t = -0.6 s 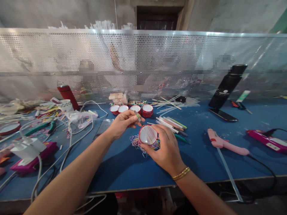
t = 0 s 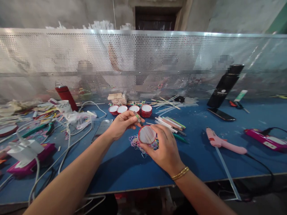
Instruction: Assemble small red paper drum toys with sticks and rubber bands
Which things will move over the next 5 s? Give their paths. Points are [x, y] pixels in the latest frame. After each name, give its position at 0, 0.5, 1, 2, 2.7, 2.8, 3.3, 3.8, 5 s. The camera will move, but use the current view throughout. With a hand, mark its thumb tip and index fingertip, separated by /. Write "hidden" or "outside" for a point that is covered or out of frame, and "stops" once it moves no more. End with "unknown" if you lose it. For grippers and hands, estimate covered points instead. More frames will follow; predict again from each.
red paper drum toy with stick handle: [147, 135] [147, 135] [149, 134] [151, 132] [151, 132] [151, 132] [152, 131] [151, 131] [139, 126]
left hand: [138, 118]/[136, 119] [139, 118]/[137, 119] [140, 119]/[140, 119] [140, 120]/[142, 119] [146, 129]/[145, 118] [146, 128]/[145, 119] [145, 124]/[146, 121] [147, 128]/[147, 123] [137, 121]/[138, 119]
right hand: [142, 143]/[150, 127] [142, 143]/[150, 127] [143, 141]/[152, 125] [145, 138]/[154, 124] [145, 138]/[154, 124] [145, 138]/[154, 124] [145, 138]/[155, 125] [143, 140]/[155, 125] [143, 131]/[142, 121]

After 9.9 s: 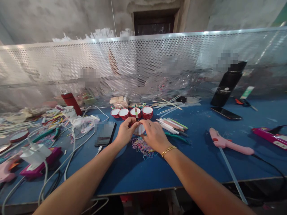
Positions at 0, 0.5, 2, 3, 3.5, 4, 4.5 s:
red paper drum toy with stick handle: [139, 129] [139, 129] [137, 128] [136, 126] [136, 128] [141, 133] [142, 135]
left hand: [140, 122]/[137, 124] [139, 122]/[137, 124] [138, 122]/[135, 123] [135, 118]/[133, 120] [136, 119]/[134, 122] [143, 125]/[139, 126] [145, 126]/[142, 127]
right hand: [142, 132]/[140, 123] [143, 132]/[140, 123] [141, 145]/[140, 147] [142, 133]/[142, 136] [139, 132]/[139, 134] [143, 125]/[143, 127] [145, 124]/[146, 128]

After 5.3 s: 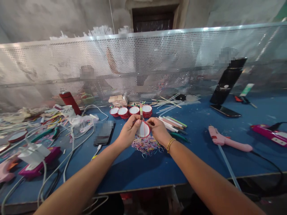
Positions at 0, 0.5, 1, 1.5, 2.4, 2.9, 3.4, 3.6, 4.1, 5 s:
red paper drum toy with stick handle: [143, 130] [137, 127] [133, 124] [134, 125] [139, 131] [141, 134] [142, 140] [138, 135] [136, 132] [137, 128]
left hand: [141, 120]/[141, 122] [136, 119]/[136, 121] [131, 117]/[132, 118] [133, 117]/[132, 119] [141, 121]/[140, 123] [143, 125]/[145, 126] [146, 130]/[147, 130] [142, 125]/[144, 126] [138, 123]/[141, 124] [139, 120]/[137, 121]
right hand: [144, 122]/[146, 125] [147, 121]/[148, 126] [146, 131]/[144, 133] [143, 133]/[142, 135] [146, 120]/[147, 123] [146, 121]/[146, 123] [152, 117]/[153, 121] [153, 113]/[157, 116] [148, 127]/[149, 123] [139, 140]/[142, 120]

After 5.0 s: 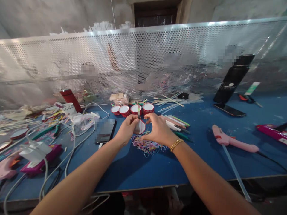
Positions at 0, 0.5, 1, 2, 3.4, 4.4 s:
left hand: [141, 119]/[139, 119] [142, 122]/[142, 121] [146, 127]/[142, 121] [143, 120]/[138, 118] [142, 125]/[141, 119] [141, 132]/[140, 114]
right hand: [141, 138]/[144, 118] [139, 137]/[145, 123] [141, 135]/[146, 124] [146, 124]/[146, 121] [146, 121]/[145, 123] [148, 120]/[146, 122]

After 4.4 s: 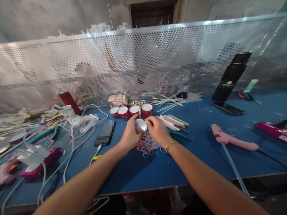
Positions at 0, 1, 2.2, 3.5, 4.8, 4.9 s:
red paper drum toy with stick handle: [141, 126] [141, 127] [141, 126] [138, 127] [134, 122] [134, 123]
left hand: [140, 133]/[139, 115] [140, 121]/[141, 120] [141, 121]/[141, 119] [136, 126]/[138, 122] [134, 118]/[133, 117] [134, 119]/[133, 117]
right hand: [147, 121]/[145, 122] [146, 120]/[144, 123] [144, 125]/[144, 125] [144, 125]/[145, 126] [150, 143]/[146, 143] [151, 147]/[146, 147]

